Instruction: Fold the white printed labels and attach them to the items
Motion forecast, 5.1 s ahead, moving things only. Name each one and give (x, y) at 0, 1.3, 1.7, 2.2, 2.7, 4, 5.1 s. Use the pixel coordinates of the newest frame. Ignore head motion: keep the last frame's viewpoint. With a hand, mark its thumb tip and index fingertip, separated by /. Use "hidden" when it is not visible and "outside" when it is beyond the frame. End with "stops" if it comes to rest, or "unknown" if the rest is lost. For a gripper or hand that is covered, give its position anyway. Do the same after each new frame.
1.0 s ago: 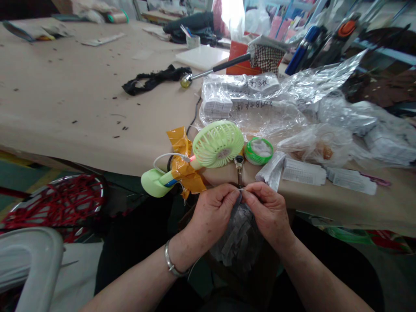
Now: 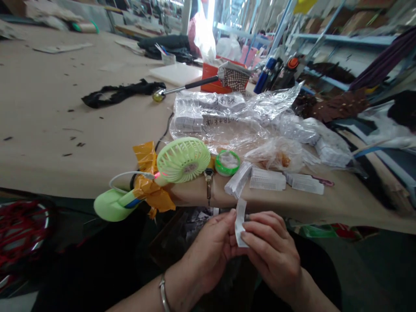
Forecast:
white printed labels: (241, 223) (233, 251) (230, 250) (231, 254) (234, 252) (225, 266) (217, 254)
white printed label: hidden hidden hidden (302, 191) (254, 239) hidden hidden
left hand: (240, 213)/(247, 221) (240, 224)/(241, 228) (241, 225)/(242, 227) (240, 231)/(241, 233) (243, 231)/(247, 233) (241, 243)/(244, 257) (226, 236)/(230, 247)
right hand: (250, 241)/(241, 238) (239, 255)/(235, 260) (255, 241)/(250, 228) (300, 209)/(298, 198) (265, 250)/(260, 251) (233, 236)/(236, 239) (225, 230)/(226, 233)

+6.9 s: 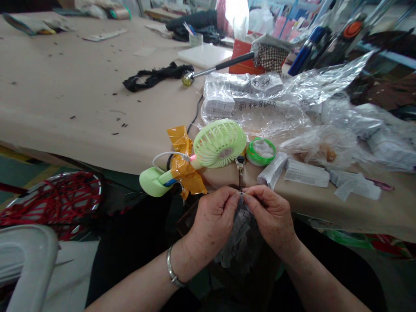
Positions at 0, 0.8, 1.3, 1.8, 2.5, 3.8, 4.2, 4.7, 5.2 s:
white printed labels: (241, 198) (250, 228) hidden hidden hidden hidden hidden hidden hidden
white printed labels: hidden (277, 189) (277, 209) (268, 227) (276, 232) (261, 234) (258, 228) (260, 249) (260, 258)
left hand: (238, 198)/(243, 203) (252, 221)/(257, 226) (280, 205)/(281, 209) (274, 212)/(276, 214) (293, 217)/(290, 219) (273, 219)/(272, 222) (267, 211)/(270, 220) (272, 228)/(277, 237) (277, 246)/(279, 259)
right hand: (244, 199)/(243, 200) (283, 197)/(276, 193) (289, 224)/(285, 208) (307, 201)/(301, 194) (279, 235)/(273, 237) (267, 248)/(257, 246) (263, 246)/(253, 246) (269, 222)/(270, 225) (278, 248)/(253, 223)

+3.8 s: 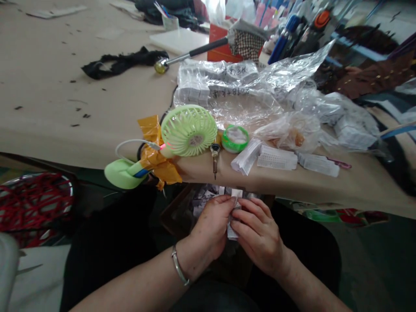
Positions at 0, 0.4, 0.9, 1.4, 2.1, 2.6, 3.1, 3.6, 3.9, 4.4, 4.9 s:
white printed labels: (234, 215) (231, 210) (232, 228) (231, 236) (225, 235) (220, 231) (216, 226) (214, 191) (215, 187) stops
left hand: (244, 200)/(244, 203) (239, 194)/(242, 202) (243, 209)/(247, 216) (245, 223)/(247, 235) (241, 220)/(244, 231) (237, 216)/(239, 227) (229, 211)/(232, 222) (212, 193)/(218, 195) (211, 186)/(216, 191) stops
right hand: (240, 227)/(231, 226) (236, 226)/(226, 227) (241, 204)/(243, 207) (245, 224)/(227, 206) (238, 218)/(226, 199) (228, 216)/(221, 201) (224, 203)/(224, 205) (219, 190)/(219, 194) (220, 186)/(219, 190) (220, 183)/(219, 186) (220, 187)/(218, 186)

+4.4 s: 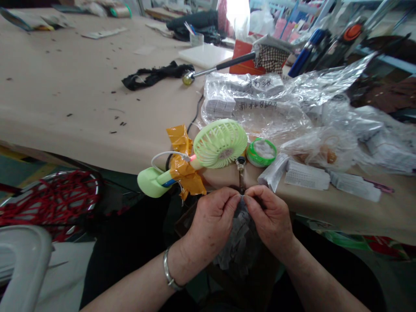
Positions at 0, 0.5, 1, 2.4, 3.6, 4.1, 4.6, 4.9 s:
white printed labels: (242, 200) (242, 202) (232, 219) hidden hidden hidden hidden hidden
white printed labels: hidden hidden (277, 177) (269, 230) (278, 238) (272, 239) (257, 241) (254, 243)
left hand: (238, 198)/(242, 205) (238, 200)/(243, 206) (238, 218)/(241, 214) (277, 214)/(279, 216) (286, 220)/(291, 221) (285, 223)/(281, 225) (265, 220)/(266, 227) (262, 223)/(260, 228)
right hand: (248, 198)/(246, 202) (248, 202)/(246, 202) (274, 197)/(275, 182) (296, 196)/(294, 184) (289, 246)/(282, 245) (281, 255)/(270, 257) (276, 181)/(277, 158) (285, 175)/(284, 158)

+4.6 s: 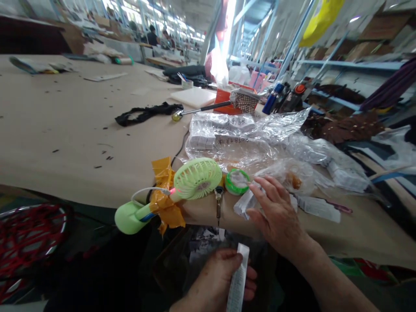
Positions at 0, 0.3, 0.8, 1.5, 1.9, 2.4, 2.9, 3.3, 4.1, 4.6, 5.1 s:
white printed labels: (238, 277) (235, 281) (237, 287) (243, 278) (238, 277) (236, 277) (239, 291) (234, 303) (230, 306) (224, 298) (216, 284)
left hand: (245, 251)/(247, 260) (242, 255)/(241, 262) (247, 266)/(243, 269) (258, 261)/(258, 258) (251, 258)/(251, 257) (247, 256)/(249, 262) (251, 269)/(256, 280) (248, 280)/(252, 300) (246, 281)/(247, 304) (239, 276)/(242, 289) (228, 261)/(232, 276)
right hand: (249, 211)/(249, 189) (256, 205)/(254, 190) (312, 232)/(318, 214) (253, 291)/(245, 295) (247, 288)/(239, 290) (246, 289)/(241, 278) (242, 257)/(245, 262) (243, 286)/(231, 256) (243, 288)/(232, 255) (235, 277)/(227, 256) (227, 254)/(228, 256)

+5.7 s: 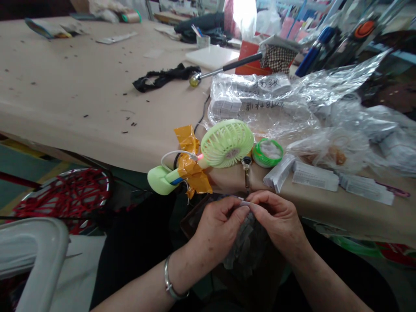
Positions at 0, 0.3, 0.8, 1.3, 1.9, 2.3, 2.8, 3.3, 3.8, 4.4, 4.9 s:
white printed labels: (245, 205) (247, 202) (248, 198) (248, 202) (246, 221) hidden hidden hidden hidden hidden hidden
white printed labels: hidden hidden hidden hidden (282, 186) (280, 224) (269, 232) (281, 238) (279, 239) (269, 239) (269, 241)
white printed label: hidden hidden hidden hidden hidden hidden (307, 186) (305, 225) hidden hidden hidden
left hand: (248, 208)/(254, 213) (244, 201)/(250, 207) (243, 198)/(248, 204) (244, 201)/(249, 208) (251, 219)/(257, 223) (287, 205)/(288, 211) (277, 215)/(278, 214) (286, 218)/(291, 221) (294, 225)/(295, 224) (280, 221)/(278, 224) (282, 223)/(280, 223)
right hand: (251, 206)/(250, 209) (251, 202)/(249, 205) (252, 199)/(250, 203) (254, 205)/(251, 206) (285, 197)/(279, 190) (295, 242)/(286, 238) (304, 200)/(301, 185) (309, 227)/(303, 225) (284, 248)/(277, 249) (357, 216)/(353, 202) (276, 256)/(267, 259)

